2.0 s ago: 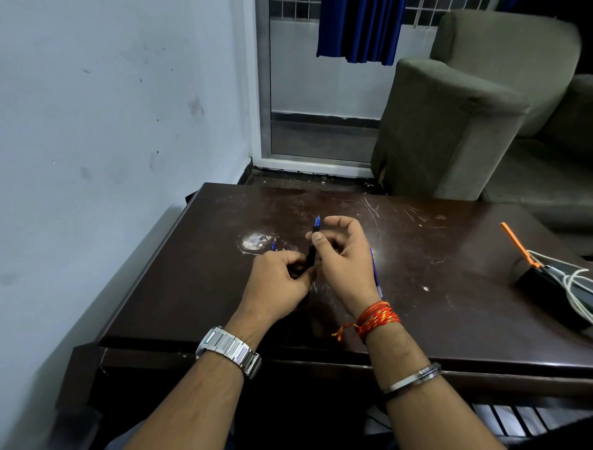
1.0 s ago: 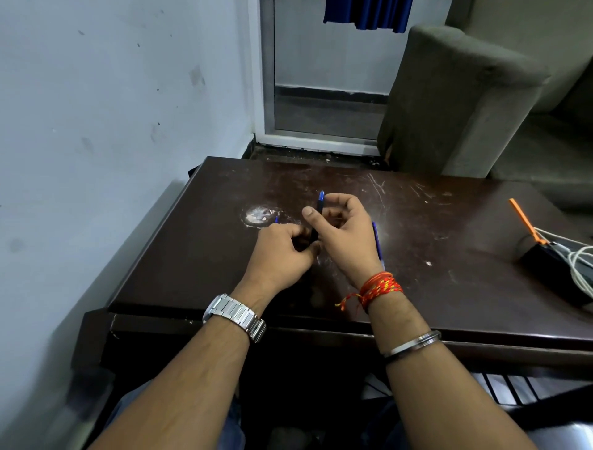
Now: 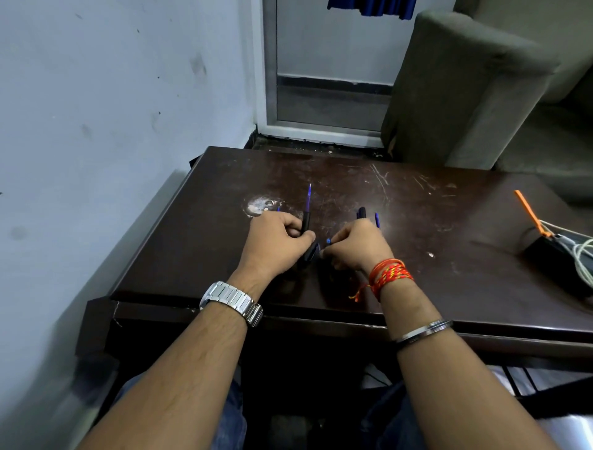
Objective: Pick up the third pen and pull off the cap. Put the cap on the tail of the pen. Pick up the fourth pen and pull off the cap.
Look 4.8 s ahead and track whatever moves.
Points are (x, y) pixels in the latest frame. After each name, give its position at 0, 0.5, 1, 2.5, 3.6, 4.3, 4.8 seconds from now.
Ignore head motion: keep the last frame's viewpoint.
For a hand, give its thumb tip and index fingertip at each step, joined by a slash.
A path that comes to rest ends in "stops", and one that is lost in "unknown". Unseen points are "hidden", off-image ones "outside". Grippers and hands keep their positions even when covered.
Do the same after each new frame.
black pen barrel: (305, 225) (312, 228) (322, 238) (248, 225) (272, 217) (308, 224) (321, 226)
blue ink refill: (309, 198) (317, 202) (341, 201) (250, 215) (252, 229) stops
blue ink refill: (377, 221) hidden hidden hidden (383, 225) (379, 189) (347, 169)
left hand: (310, 233)/(303, 240) (321, 238)/(318, 239) (331, 249)/(327, 246) (243, 239)/(242, 241) (275, 220)/(278, 239) (320, 228)/(321, 225) (330, 235)/(329, 225)
right hand: (324, 253)/(330, 250) (335, 198)/(332, 213) (344, 187)/(341, 192) (360, 202)/(361, 200) (386, 242)/(390, 239) (363, 206)/(363, 208) (335, 192)/(338, 183)

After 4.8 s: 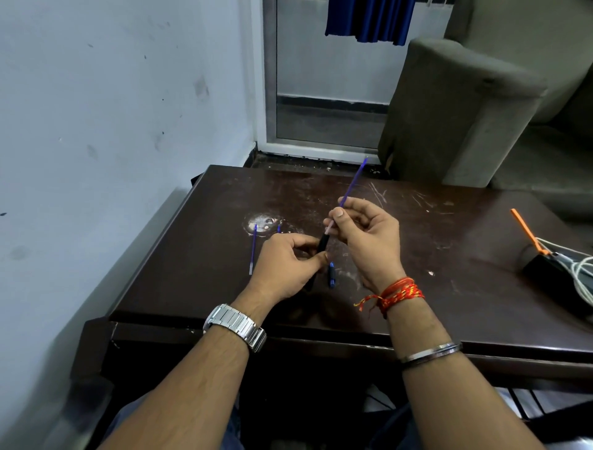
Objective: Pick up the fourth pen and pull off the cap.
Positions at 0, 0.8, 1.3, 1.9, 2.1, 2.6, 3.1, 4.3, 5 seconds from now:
black pen barrel: (322, 245) (308, 234) (319, 244) (318, 244) (318, 243) (318, 243) (315, 240) stops
black pen grip with blue tip: (332, 276) (328, 266) (351, 193) (347, 190) (348, 189) (348, 189) (327, 209) (320, 210) (320, 212)
blue ink refill: (347, 194) (314, 208) (329, 218) (328, 218) (328, 218) (328, 218) hidden hidden hidden
left hand: (330, 254)/(329, 244) (315, 241)/(312, 234) (326, 253)/(326, 245) (323, 253)/(323, 243) (324, 253)/(324, 242) (322, 252)/(324, 239) (322, 247)/(325, 235) (334, 246)/(313, 237) (332, 248)/(313, 239)
right hand: (335, 212)/(338, 203) (324, 269)/(342, 270) (353, 191)/(354, 185) (350, 192)/(352, 182) (351, 191)/(353, 181) (351, 191)/(353, 179) (328, 207)/(327, 199) (318, 210)/(323, 200) (314, 209)/(314, 212)

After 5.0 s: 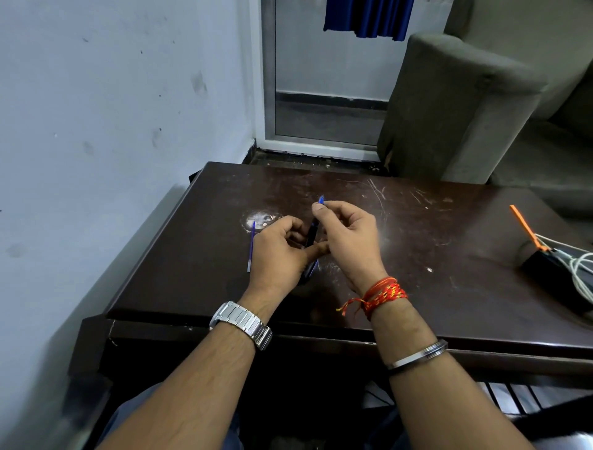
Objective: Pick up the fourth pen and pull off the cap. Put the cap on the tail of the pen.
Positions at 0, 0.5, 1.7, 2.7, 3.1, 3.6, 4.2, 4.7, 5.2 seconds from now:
black pen barrel: (310, 238) (312, 239) (314, 237) (313, 238) (300, 235) (315, 247) (317, 245) (313, 240) (324, 245)
black pen grip with blue tip: (318, 209) (320, 209) (321, 211) (321, 212) (304, 214) (321, 226) hidden hidden hidden
black pen cap with blue lettering: (310, 271) (310, 271) (310, 271) (310, 271) (330, 238) (356, 195) (330, 210) (324, 215) (335, 212)
left hand: (330, 244)/(311, 236) (333, 246)/(312, 237) (320, 239)/(324, 230) (318, 241)/(318, 242) (307, 240)/(304, 244) (323, 252)/(317, 254) (322, 252)/(322, 248) (313, 254)/(313, 235) (325, 255)/(325, 257)
right hand: (312, 206)/(312, 209) (313, 206)/(323, 206) (315, 209)/(316, 206) (319, 205)/(314, 215) (301, 265)/(305, 263) (358, 194)/(366, 179) (331, 206)/(332, 188) (305, 242)/(323, 199) (322, 235)/(334, 196)

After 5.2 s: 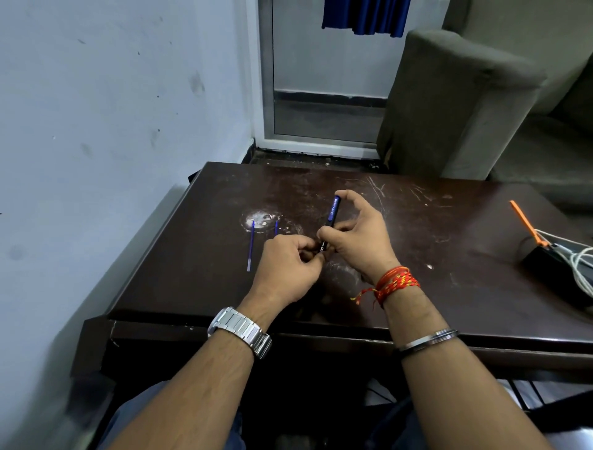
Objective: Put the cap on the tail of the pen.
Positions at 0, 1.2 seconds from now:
black pen barrel: (323, 243) (378, 253)
black pen cap with blue lettering: (334, 210) (376, 232)
left hand: (324, 253)/(324, 255) (311, 248)/(300, 244)
right hand: (321, 233)/(332, 194) (380, 245)/(382, 249)

